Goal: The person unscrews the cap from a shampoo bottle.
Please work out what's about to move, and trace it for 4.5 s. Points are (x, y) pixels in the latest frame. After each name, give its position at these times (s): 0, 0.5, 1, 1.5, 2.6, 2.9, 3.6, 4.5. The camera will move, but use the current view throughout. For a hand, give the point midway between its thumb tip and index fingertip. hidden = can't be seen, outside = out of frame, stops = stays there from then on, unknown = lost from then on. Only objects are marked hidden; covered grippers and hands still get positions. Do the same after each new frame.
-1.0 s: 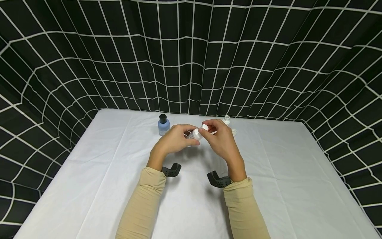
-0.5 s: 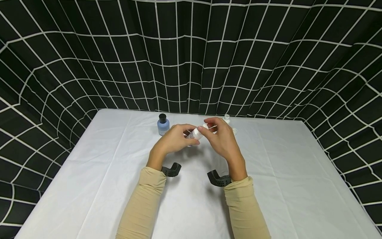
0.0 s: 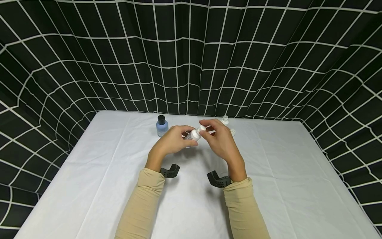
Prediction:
white bottle with blue label: (192, 137) (194, 137) (193, 137) (193, 137) (194, 136) (194, 133) (215, 121) (225, 133)
small white cap: (202, 129) (204, 129) (203, 129) (204, 129) (205, 129) (209, 125) (243, 123) (237, 141)
left hand: (202, 139) (203, 139) (204, 138) (203, 139) (203, 138) (202, 134) (224, 119) (232, 132)
right hand: (204, 127) (206, 127) (205, 125) (204, 125) (205, 128) (211, 124) (248, 120) (240, 141)

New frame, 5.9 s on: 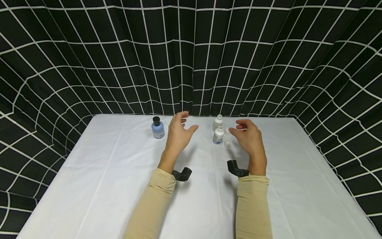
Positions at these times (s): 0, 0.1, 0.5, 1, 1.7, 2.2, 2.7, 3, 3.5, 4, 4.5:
blue shampoo bottle: (158, 130) (158, 130) (158, 130) (158, 130) (158, 130) (155, 128) (156, 124) (162, 124) (174, 125) (183, 128) (184, 130)
black cap: (156, 120) (156, 120) (156, 120) (156, 120) (156, 120) (156, 120) (160, 116) (167, 116) (181, 118) (191, 121) (191, 121)
left hand: (196, 119) (191, 117) (168, 112) (158, 116) (157, 122) (162, 125) (164, 121) (171, 121) (185, 123) (193, 127) (194, 128)
right hand: (238, 125) (235, 124) (219, 123) (190, 124) (163, 118) (159, 117) (164, 115) (171, 114) (183, 117) (192, 120) (192, 121)

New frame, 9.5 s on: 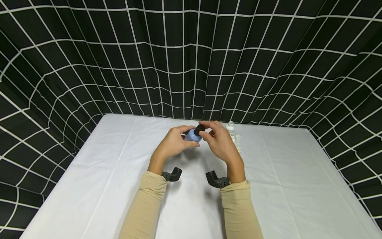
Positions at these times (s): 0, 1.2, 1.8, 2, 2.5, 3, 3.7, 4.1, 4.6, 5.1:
black cap: (200, 129) (202, 133) (204, 133) (204, 132) (202, 132) (204, 133) stops

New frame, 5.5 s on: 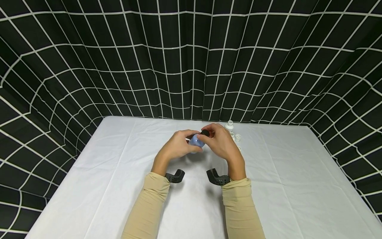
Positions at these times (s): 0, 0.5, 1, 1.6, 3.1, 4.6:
blue shampoo bottle: (196, 141) (196, 140) (196, 141) (193, 138) (155, 123) (148, 131)
black cap: (205, 133) (204, 133) (205, 133) (206, 128) (173, 129) (167, 139)
left hand: (206, 142) (205, 142) (205, 142) (202, 139) (162, 120) (154, 127)
right hand: (204, 133) (204, 131) (204, 135) (207, 127) (175, 129) (170, 140)

